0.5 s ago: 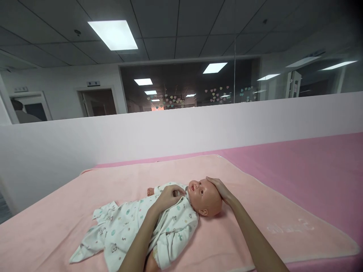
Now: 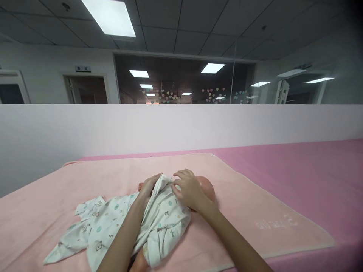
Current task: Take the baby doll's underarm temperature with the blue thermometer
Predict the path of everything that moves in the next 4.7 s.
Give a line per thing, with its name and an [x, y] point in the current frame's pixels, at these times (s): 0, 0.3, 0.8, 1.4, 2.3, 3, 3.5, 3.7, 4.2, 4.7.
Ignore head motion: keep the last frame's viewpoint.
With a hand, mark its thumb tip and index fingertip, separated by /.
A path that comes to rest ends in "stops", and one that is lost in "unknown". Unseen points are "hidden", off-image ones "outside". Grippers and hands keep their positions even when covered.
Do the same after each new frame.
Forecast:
glass thermometer with blue end: hidden hidden [173, 174] [192, 210] [207, 231] stops
white patterned baby onesie: [142, 224] [139, 224] [139, 223] [140, 225] [134, 226] stops
left hand: [164, 174]/[167, 178] [163, 175]/[165, 175] [174, 185]/[175, 185] [175, 188]/[175, 189] [173, 185]/[174, 184] [174, 192]/[176, 188] [173, 196]/[177, 191] [172, 195]/[176, 189] [171, 195]/[175, 185] [171, 195]/[175, 188]
right hand: [175, 184]/[173, 186] [170, 184]/[169, 185] [199, 168]/[194, 182] [215, 207]/[209, 214] [174, 198]/[170, 194] [178, 196]/[174, 190] [177, 194]/[175, 190] [177, 194]/[176, 190] [176, 196]/[170, 191] [175, 197]/[169, 191]

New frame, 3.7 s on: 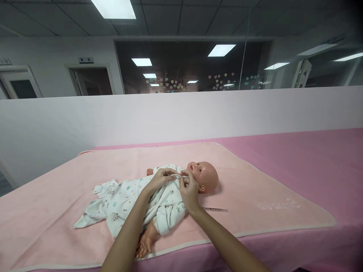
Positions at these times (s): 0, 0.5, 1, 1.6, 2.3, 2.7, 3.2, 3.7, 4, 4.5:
left hand: [177, 178]/[181, 173] [176, 178]/[180, 169] [176, 178]/[179, 172] [177, 178]/[179, 172] [165, 182]/[174, 169] [163, 174]/[166, 173] [169, 177]/[172, 180] [170, 183]/[171, 181] stops
right hand: [182, 177]/[181, 174] [180, 178]/[175, 174] [179, 179]/[174, 174] [179, 179]/[175, 173] [173, 180]/[165, 175] [174, 184]/[169, 179] [172, 180]/[171, 180] stops

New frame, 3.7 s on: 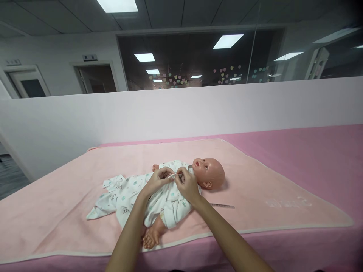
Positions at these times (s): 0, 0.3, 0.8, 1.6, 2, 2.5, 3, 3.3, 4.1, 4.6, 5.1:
left hand: [176, 178]/[176, 176] [176, 180]/[178, 176] [176, 179]/[178, 178] [172, 179]/[174, 175] [167, 190]/[172, 179] [160, 193]/[163, 187] [161, 194]/[163, 190] [160, 195]/[163, 188] [159, 195]/[159, 195] [163, 195]/[167, 191] [162, 194]/[165, 190]
right hand: [179, 175]/[177, 176] [179, 176]/[178, 177] [180, 176]/[177, 177] [175, 180]/[172, 174] [180, 177]/[173, 174] [164, 186]/[162, 187] [166, 187]/[164, 188] [166, 185]/[163, 186] [167, 187]/[164, 188] [169, 188]/[164, 189] [170, 186]/[164, 187]

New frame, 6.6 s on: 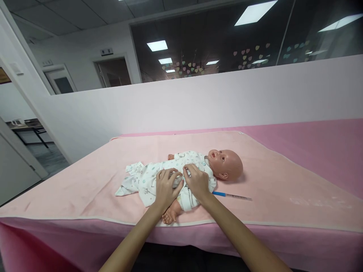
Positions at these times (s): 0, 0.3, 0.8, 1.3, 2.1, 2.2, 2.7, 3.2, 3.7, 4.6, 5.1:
glass thermometer with blue end: [232, 196] [232, 196] [232, 196] [232, 196] [238, 190] [239, 192] [231, 192] [241, 142] [231, 148] [214, 168] [237, 155]
left hand: [182, 180]/[182, 177] [181, 181]/[182, 179] [180, 181]/[178, 182] [170, 175]/[170, 173] [164, 177]/[164, 168] [164, 177]/[165, 169] [167, 177]/[170, 172] [167, 176]/[171, 174] stops
right hand: [186, 169]/[184, 169] [186, 169]/[184, 170] [186, 168]/[184, 169] [200, 176]/[197, 169] [257, 182]/[261, 197] [253, 178]/[262, 195] [230, 176]/[238, 192] [232, 150]/[249, 161] [228, 152]/[246, 164] [220, 152]/[237, 166] [224, 154]/[241, 170]

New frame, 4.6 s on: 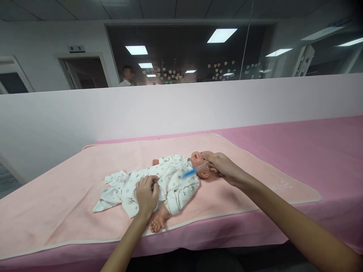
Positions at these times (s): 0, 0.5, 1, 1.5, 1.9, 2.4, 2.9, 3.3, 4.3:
glass thermometer with blue end: [197, 169] [214, 156] [210, 192] [207, 194] stops
left hand: [154, 184]/[158, 182] [154, 184]/[158, 182] [159, 155]/[161, 151] [169, 157]/[167, 166] [168, 157]/[166, 166] [168, 159]/[166, 163] [168, 159]/[162, 166] [162, 160]/[159, 167] [155, 165]/[158, 162]
right hand: [201, 154]/[215, 166] [204, 156]/[218, 169] [217, 177]/[224, 188] [214, 167]/[216, 174] [210, 146]/[208, 149] [211, 151]/[203, 154] [211, 150]/[203, 154] [211, 150]/[206, 154] [211, 150]/[202, 155]

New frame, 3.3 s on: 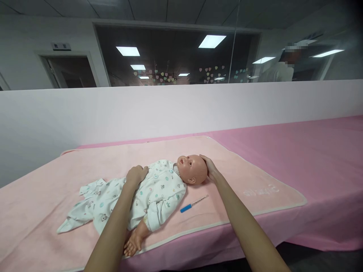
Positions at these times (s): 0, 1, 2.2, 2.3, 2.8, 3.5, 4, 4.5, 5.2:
left hand: [147, 167]/[144, 175] [139, 173]/[144, 169] stops
right hand: [199, 155]/[194, 160] [199, 156]/[190, 160] [202, 153]/[197, 156] [205, 153]/[200, 154] [198, 156]/[192, 160] [198, 155]/[191, 160] [201, 154]/[195, 158] [198, 155]/[191, 161] [206, 152]/[201, 153]

